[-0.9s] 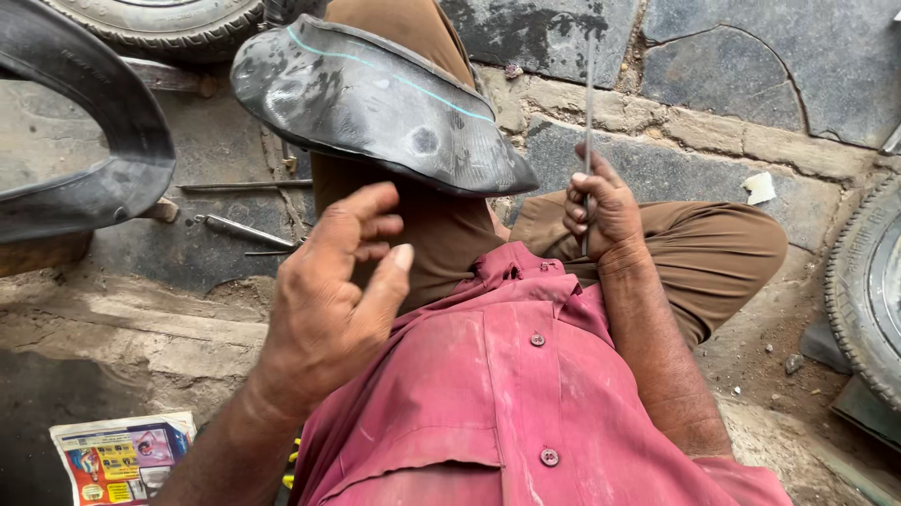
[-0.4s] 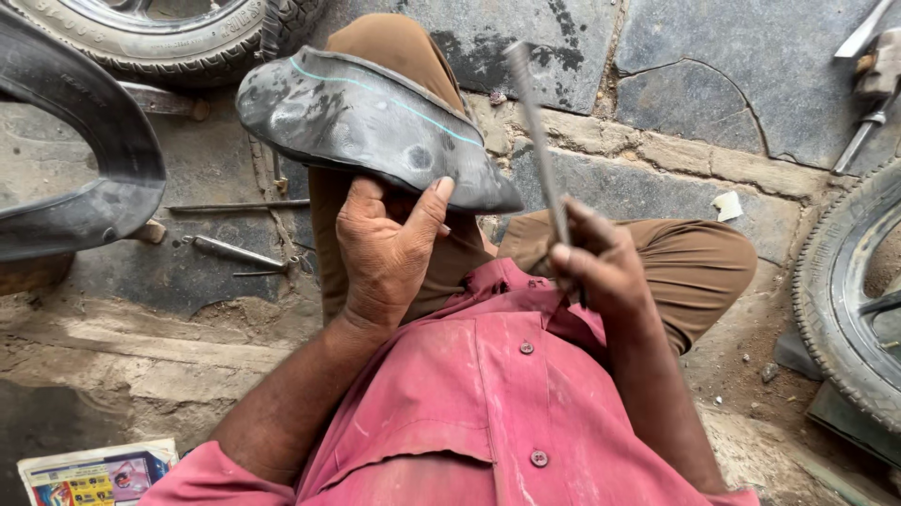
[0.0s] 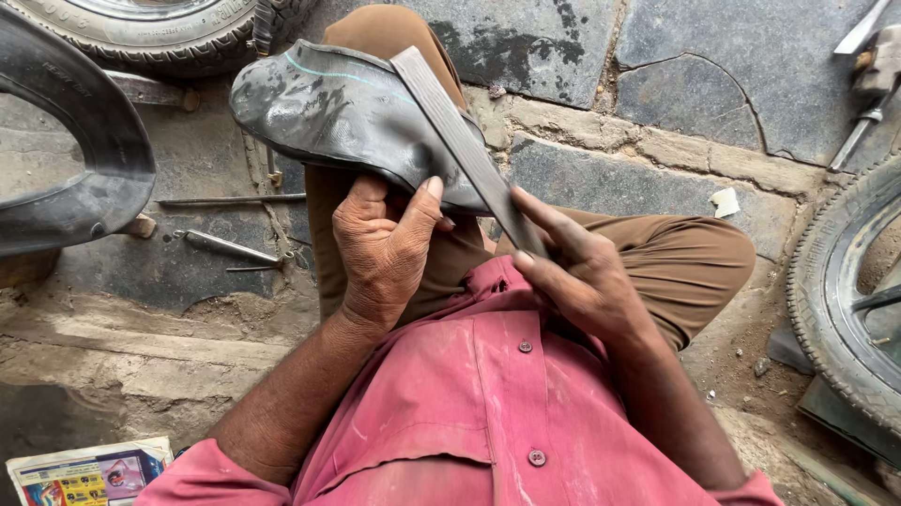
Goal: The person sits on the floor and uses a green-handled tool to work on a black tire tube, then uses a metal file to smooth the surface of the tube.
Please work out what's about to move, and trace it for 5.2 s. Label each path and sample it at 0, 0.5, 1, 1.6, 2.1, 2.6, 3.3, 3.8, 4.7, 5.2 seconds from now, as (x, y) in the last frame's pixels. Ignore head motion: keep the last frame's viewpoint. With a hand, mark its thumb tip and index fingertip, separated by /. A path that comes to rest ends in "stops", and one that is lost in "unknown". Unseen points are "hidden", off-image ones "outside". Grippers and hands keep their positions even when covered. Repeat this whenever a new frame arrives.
flat metal file: (472, 157) (485, 189) (499, 208) (465, 165) (464, 164) (496, 183) (471, 171) (473, 168) (475, 164) (497, 191)
right hand: (526, 268)/(525, 197) (538, 285)/(529, 219) (548, 295)/(539, 228) (527, 271)/(518, 205) (529, 267)/(520, 205) (549, 280)/(539, 216) (534, 274)/(523, 211) (534, 272)/(527, 209) (540, 278)/(529, 211) (554, 282)/(541, 220)

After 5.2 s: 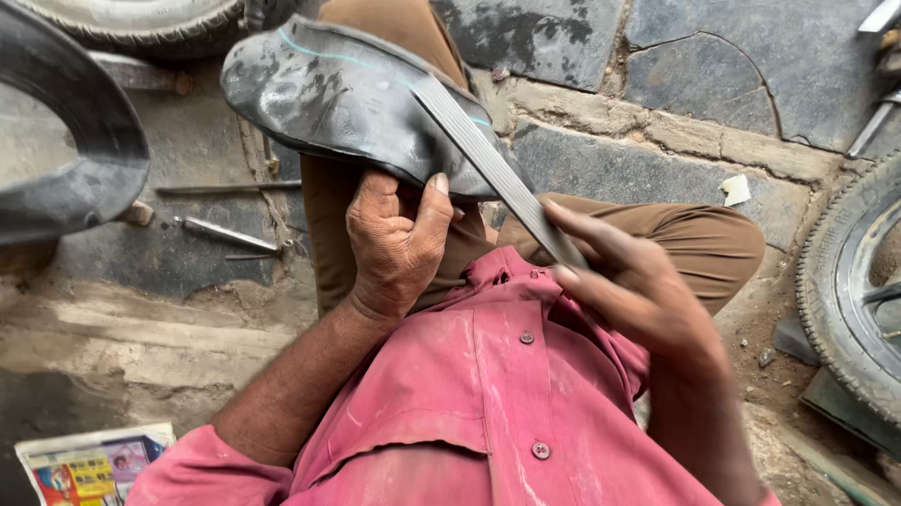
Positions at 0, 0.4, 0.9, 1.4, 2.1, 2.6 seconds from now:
flat metal file: (501, 177) (484, 153) (504, 193) (516, 201) (493, 159) (505, 189)
left hand: (443, 180)/(433, 162) (439, 181)/(431, 166) (444, 182)/(440, 166) (448, 182)/(443, 175) (448, 184)/(444, 180) (447, 189)/(445, 185)
right hand: (561, 274)/(548, 208) (547, 262)/(540, 192) (560, 284)/(546, 216) (559, 293)/(551, 224) (535, 257)/(544, 187) (544, 275)/(552, 209)

